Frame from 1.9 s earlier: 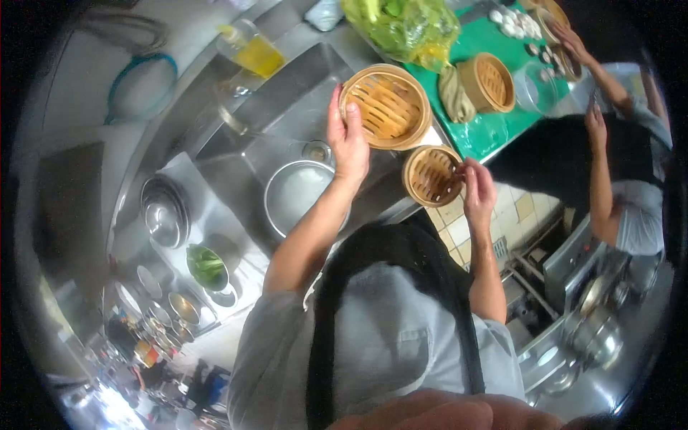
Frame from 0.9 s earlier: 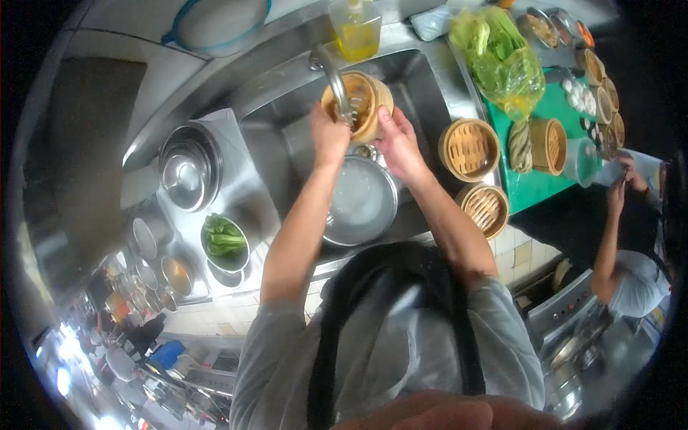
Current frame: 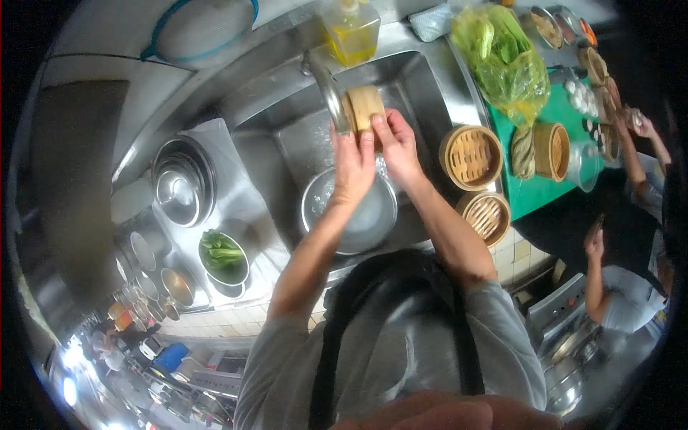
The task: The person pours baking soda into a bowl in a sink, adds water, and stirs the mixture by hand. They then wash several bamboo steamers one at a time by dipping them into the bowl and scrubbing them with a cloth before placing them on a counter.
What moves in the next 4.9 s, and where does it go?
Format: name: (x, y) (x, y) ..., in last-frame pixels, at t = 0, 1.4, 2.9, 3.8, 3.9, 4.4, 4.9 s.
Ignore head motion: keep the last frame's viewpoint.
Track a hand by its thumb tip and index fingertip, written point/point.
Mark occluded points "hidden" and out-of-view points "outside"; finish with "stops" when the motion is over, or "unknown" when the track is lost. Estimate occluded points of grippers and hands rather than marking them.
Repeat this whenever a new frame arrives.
round bamboo steamer basket: (364, 113) (330, 130) (385, 124) (345, 128) (342, 127) (340, 106) (385, 119)
left hand: (371, 133)/(359, 108) (318, 122)/(330, 122) (368, 112)/(358, 97) (323, 119)/(327, 120) (321, 116)/(322, 118) (327, 106)/(332, 102) (378, 112)/(375, 113)
right hand: (377, 118)/(370, 116) (343, 121)/(345, 93) (408, 118)/(415, 102) (363, 119)/(359, 107) (351, 123)/(348, 110) (342, 132)/(344, 114) (394, 129)/(395, 112)

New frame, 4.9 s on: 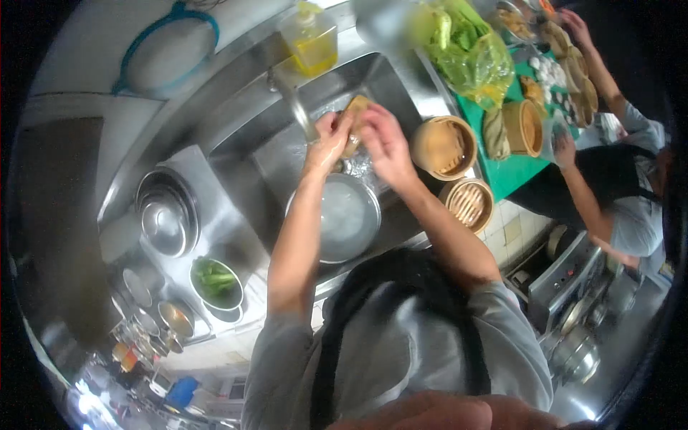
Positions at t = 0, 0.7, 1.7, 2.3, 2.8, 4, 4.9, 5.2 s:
round bamboo steamer basket: (354, 124) (310, 133) (340, 126) (349, 138) (356, 130) (343, 137) (458, 150) (525, 186)
left hand: (346, 118)/(344, 119) (276, 124)/(294, 113) (318, 108)/(310, 91) (339, 127)/(341, 119) (333, 116)/(322, 108) (337, 152)/(322, 137) (465, 151)/(449, 119) (514, 136)/(516, 114)
right hand: (364, 132)/(362, 115) (311, 149)/(310, 141) (377, 114)/(361, 112) (351, 144)/(363, 111) (371, 133)/(385, 102) (399, 194)/(400, 167) (479, 205)/(485, 192) (521, 225)/(529, 218)

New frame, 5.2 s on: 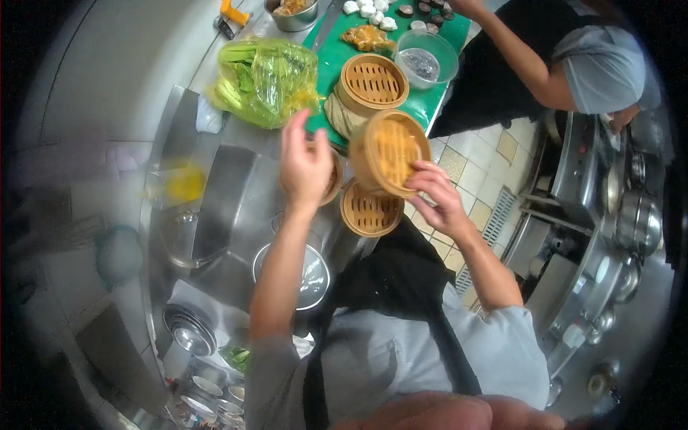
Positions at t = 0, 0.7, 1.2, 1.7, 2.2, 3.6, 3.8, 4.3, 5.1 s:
round bamboo steamer basket: (390, 154) (409, 137) (389, 108) (388, 112) stops
round bamboo steamer basket: (328, 175) (328, 175) (328, 175) (328, 175) (311, 173) (204, 273) (201, 249) (233, 213) (227, 242)
round bamboo steamer basket: (373, 84) (337, 103) (331, 92) (394, 102) stops
left hand: (322, 132)/(307, 111) (338, 149)/(327, 136) (338, 140)/(323, 124) (395, 142)/(384, 117) (302, 183)/(277, 176) (206, 279)/(210, 265) (196, 258)/(202, 247) (212, 241)/(199, 242) (207, 252)/(195, 244)
right hand: (408, 200)/(407, 189) (417, 170)/(415, 161) (408, 137)/(410, 119) (419, 157)/(427, 136) (431, 164)/(430, 147) (197, 272)/(195, 256) (203, 238)/(203, 234) (236, 194)/(226, 198) (225, 215)/(223, 212)

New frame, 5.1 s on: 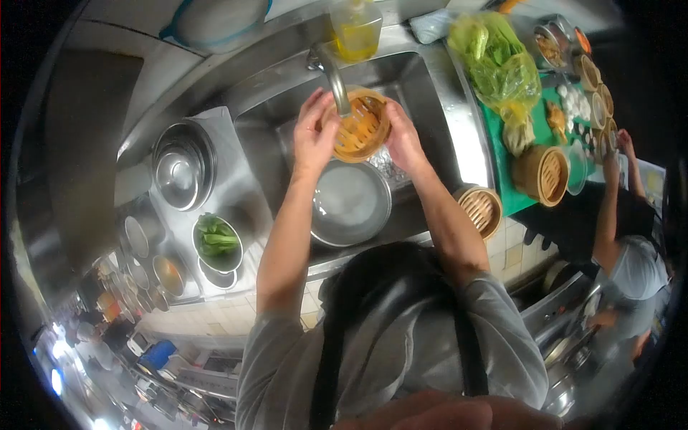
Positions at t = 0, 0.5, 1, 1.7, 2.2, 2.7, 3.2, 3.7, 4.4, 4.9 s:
round bamboo steamer basket: (358, 125) (381, 116) (378, 119) (371, 120) (381, 126) (374, 138) (317, 143) (323, 146) (369, 108) (392, 117)
left hand: (338, 113)/(329, 93) (361, 112)/(365, 89) (350, 117)/(350, 92) (344, 124)/(344, 96) (345, 131)/(348, 103) (370, 147)/(372, 109) (304, 145)/(293, 126) (286, 141)/(304, 134) (382, 150)/(385, 135) (368, 132)/(365, 107)
right hand: (392, 105)/(378, 99) (394, 127)/(390, 95) (383, 129)/(395, 95) (381, 140)/(394, 105) (394, 135)/(398, 102) (379, 145)/(371, 112) (324, 135)/(315, 105) (340, 131)/(339, 117) (410, 107)/(384, 107) (426, 109)/(399, 104)

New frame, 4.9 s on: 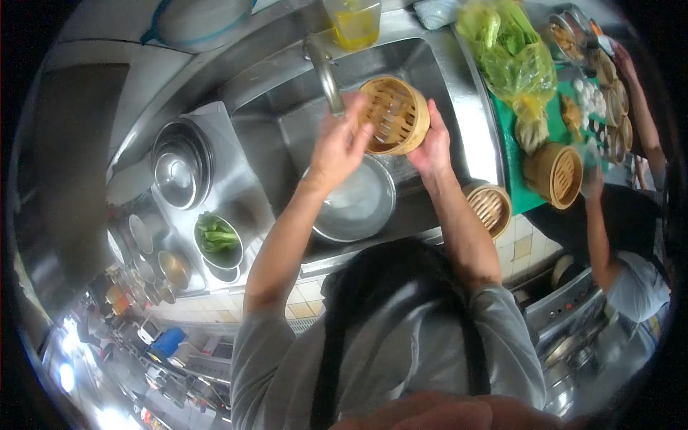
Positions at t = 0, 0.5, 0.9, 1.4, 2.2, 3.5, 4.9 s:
round bamboo steamer basket: (391, 115) (385, 116) (354, 105) (358, 110) (352, 108) (378, 116) (411, 134)
left hand: (368, 128)/(365, 101) (365, 90)/(363, 77) (332, 107)/(316, 89) (334, 103)/(339, 91) (361, 116)/(361, 114) (359, 92)/(365, 73) (401, 190)/(386, 145)
right hand: (432, 102)/(403, 96) (425, 101)/(405, 94) (376, 109)/(382, 94) (375, 109)/(373, 103) (384, 104)/(370, 97) (399, 125)/(402, 101) (441, 157)/(449, 124)

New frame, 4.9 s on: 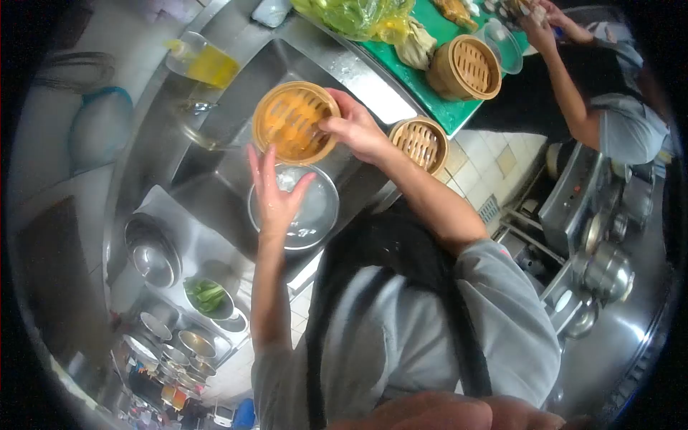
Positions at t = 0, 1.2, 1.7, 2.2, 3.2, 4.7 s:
round bamboo steamer basket: (296, 123) (488, 58) stops
round bamboo steamer basket: (417, 147) (417, 147) (421, 149) (413, 157) (221, 159) (262, 145)
left hand: (309, 174)/(267, 146) (489, 90)/(485, 64) (390, 83)/(376, 54) (235, 112)/(227, 108) (212, 179)/(198, 174) (236, 120)/(241, 123)
right hand: (321, 125)/(319, 93) (455, 146)/(461, 130) (450, 152)/(454, 134) (440, 146)/(441, 130) (212, 170)/(202, 166) (272, 164)/(268, 146)

